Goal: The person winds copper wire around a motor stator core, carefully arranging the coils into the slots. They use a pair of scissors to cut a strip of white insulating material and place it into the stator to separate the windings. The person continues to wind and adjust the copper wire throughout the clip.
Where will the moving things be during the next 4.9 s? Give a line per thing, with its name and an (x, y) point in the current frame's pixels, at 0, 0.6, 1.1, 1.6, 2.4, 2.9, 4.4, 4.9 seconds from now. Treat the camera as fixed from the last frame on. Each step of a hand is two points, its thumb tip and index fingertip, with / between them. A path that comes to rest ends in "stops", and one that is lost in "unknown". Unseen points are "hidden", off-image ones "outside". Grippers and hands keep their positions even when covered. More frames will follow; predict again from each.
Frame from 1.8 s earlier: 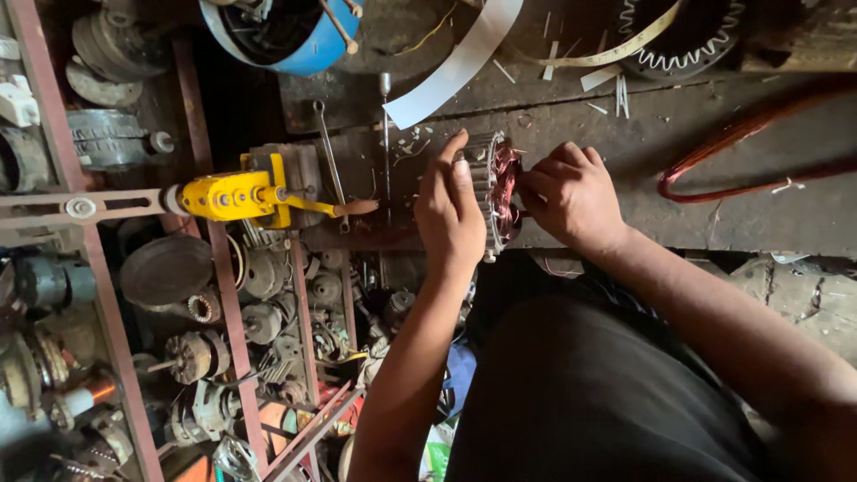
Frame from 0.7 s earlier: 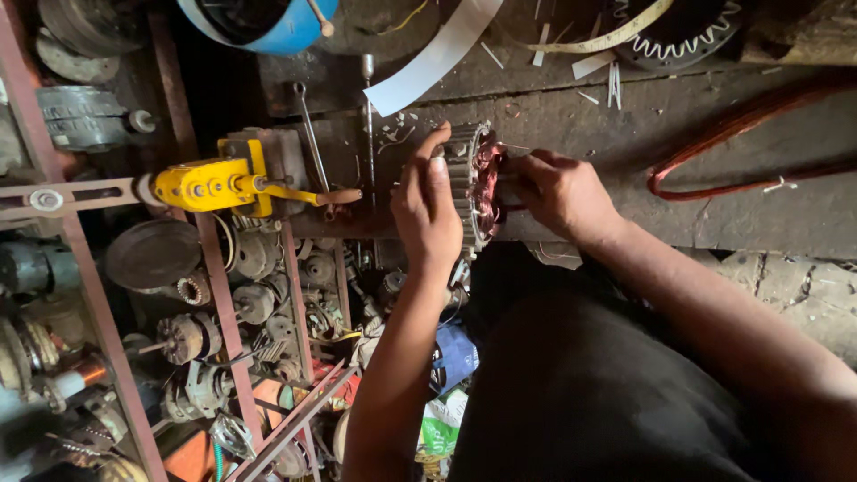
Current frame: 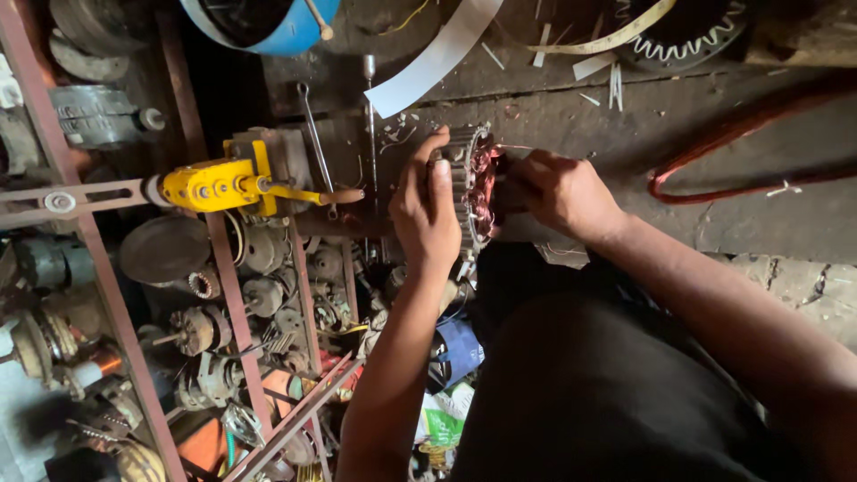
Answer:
copper wire coil in stator slots: (502, 185) (491, 192) (490, 186) (498, 193) (425, 212) (422, 220) (423, 219) (508, 192)
left hand: (436, 163)/(440, 138) (430, 163)/(439, 139) (432, 161)/(441, 138) (409, 175)/(422, 145) (413, 237)/(403, 231) (394, 248)/(386, 234) (416, 246)/(421, 214) (452, 216)/(460, 191)
right hand: (513, 192)/(511, 178) (516, 221)/(499, 182) (507, 217)/(487, 184) (536, 212)/(498, 187) (512, 227)/(507, 207) (534, 222)/(514, 207) (510, 233)/(505, 208) (456, 259)/(466, 224)

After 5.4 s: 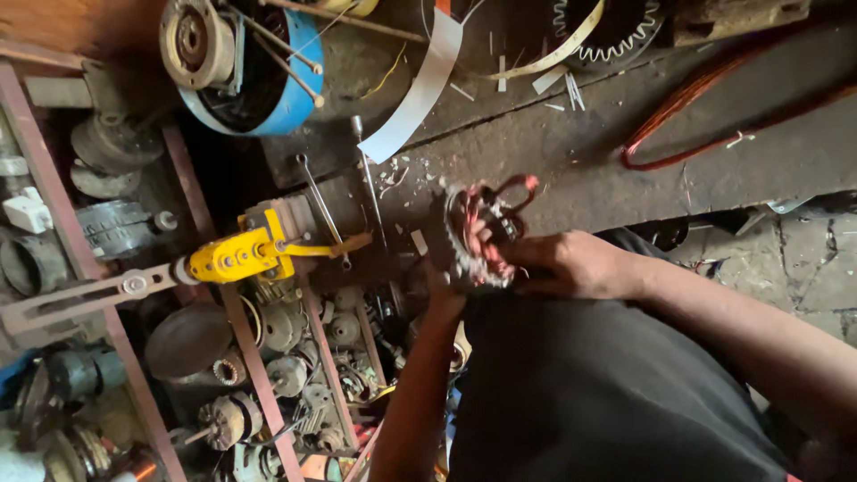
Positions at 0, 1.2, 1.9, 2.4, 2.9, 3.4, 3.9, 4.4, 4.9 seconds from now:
ribbed metal motor stator: (473, 241) (471, 236) (472, 208) (475, 211) (458, 199) (468, 199) (478, 182) stops
copper wire coil in stator slots: (512, 198) (514, 175) (513, 152) (501, 156) (489, 153) (492, 150) (450, 204) (474, 195) (460, 195)
left hand: (446, 239)/(466, 223) (430, 241)/(448, 228) (435, 221)/(451, 207) (446, 233)/(447, 215) (422, 225)/(429, 207) (438, 217)/(440, 211) (453, 209)/(450, 198) (460, 207)/(457, 200) (455, 204)/(455, 192)
right hand: (525, 290)/(501, 252) (518, 198)/(513, 184) (511, 194)/(498, 167) (508, 193)/(496, 171) (508, 184)/(492, 169) (512, 178)/(494, 159) (520, 181)/(505, 165) (549, 182)/(532, 170) (533, 195)/(513, 178)

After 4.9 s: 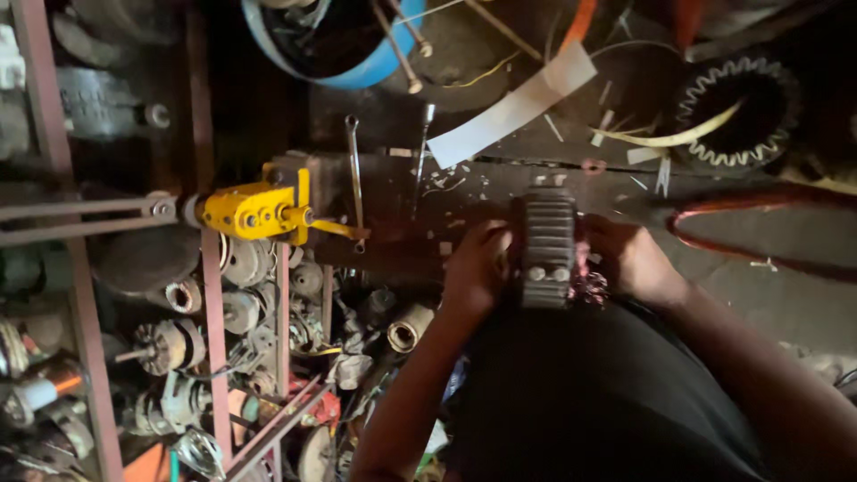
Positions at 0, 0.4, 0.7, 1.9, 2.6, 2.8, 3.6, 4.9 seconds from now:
ribbed metal motor stator: (549, 249) (518, 248) (496, 253) (516, 241) (525, 237) (495, 246) (516, 225) (500, 238)
copper wire coil in stator slots: (512, 241) (548, 227) (540, 221) (537, 222) (535, 219) (527, 224) (520, 230) (524, 236)
left hand: (504, 249)/(508, 238) (465, 241)/(489, 231) (440, 250)/(450, 228) (491, 268)/(488, 245) (496, 261)/(484, 232) (462, 262)/(451, 238) (473, 239)/(477, 221) (465, 255)/(471, 247)
right hand: (583, 267)/(570, 245) (578, 264)/(564, 239) (604, 251)/(582, 222) (583, 250)/(574, 225) (564, 248)/(560, 218) (562, 256)/(548, 220) (563, 243)/(566, 220) (555, 241)/(551, 223)

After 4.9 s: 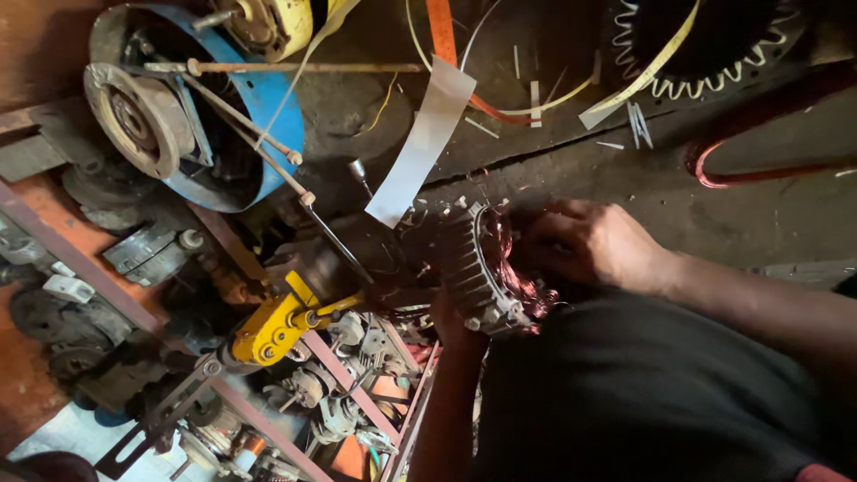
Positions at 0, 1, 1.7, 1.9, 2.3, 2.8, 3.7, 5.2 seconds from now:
ribbed metal motor stator: (487, 270) (490, 280) (490, 273) (487, 274) (488, 272) (490, 274) (511, 253) (550, 236)
copper wire coil in stator slots: (522, 234) (534, 233) (535, 228) (534, 229) (533, 228) (409, 293) (427, 291) (472, 271)
left hand: (466, 287)/(472, 269) (466, 312)/(455, 287) (491, 300)/(471, 274) (480, 294)/(480, 288) (482, 291)/(471, 273) (481, 289)/(478, 269) (440, 334)/(433, 310) (509, 226)/(507, 211)
right hand: (544, 261)/(532, 241) (571, 266)/(539, 241) (582, 272)/(532, 243) (583, 272)/(533, 242) (583, 254)/(544, 230) (599, 260)/(536, 255) (587, 247)/(543, 236) (594, 223)/(581, 211)

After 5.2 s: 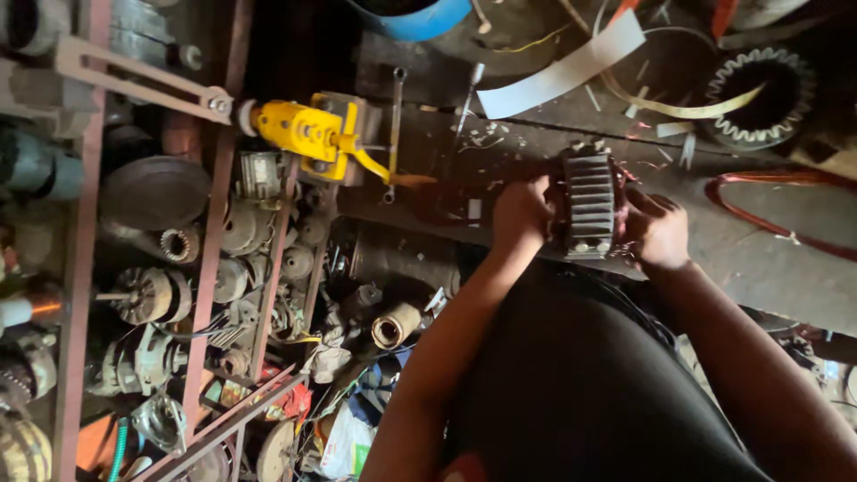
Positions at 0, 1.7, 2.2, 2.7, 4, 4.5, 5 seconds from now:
ribbed metal motor stator: (589, 204) (618, 225) stops
copper wire coil in stator slots: (516, 198) (476, 228) stops
small white insulation strip: (474, 209) (560, 303) (625, 276) (700, 206) (687, 161) (679, 157) (662, 174)
left hand: (545, 198)/(546, 189) (563, 303)/(553, 308) (623, 286)/(629, 265) (705, 218)/(704, 185) (682, 168)/(676, 146) (669, 169)/(665, 148) (671, 164)/(678, 132)

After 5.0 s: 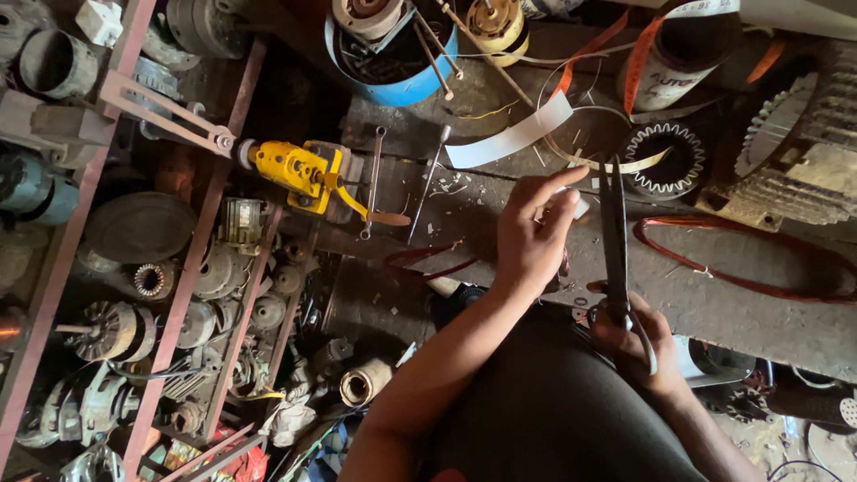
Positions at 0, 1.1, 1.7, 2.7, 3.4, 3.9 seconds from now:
small white insulation strip: (576, 206) (592, 199) (534, 247) (634, 322) (653, 375) hidden
large metal scissors: (617, 268) (613, 271) (832, 385) outside stops
left hand: (580, 197)/(583, 173) (590, 192)/(586, 174) (530, 247)/(534, 220) (627, 318)/(632, 313) (611, 352)/(609, 351) (551, 274)/(506, 232)
right hand: (599, 331)/(591, 289) (592, 329)/(586, 293) (807, 368)/(828, 364) (645, 330)/(649, 314) (664, 373)/(662, 361) (625, 311)/(616, 294)

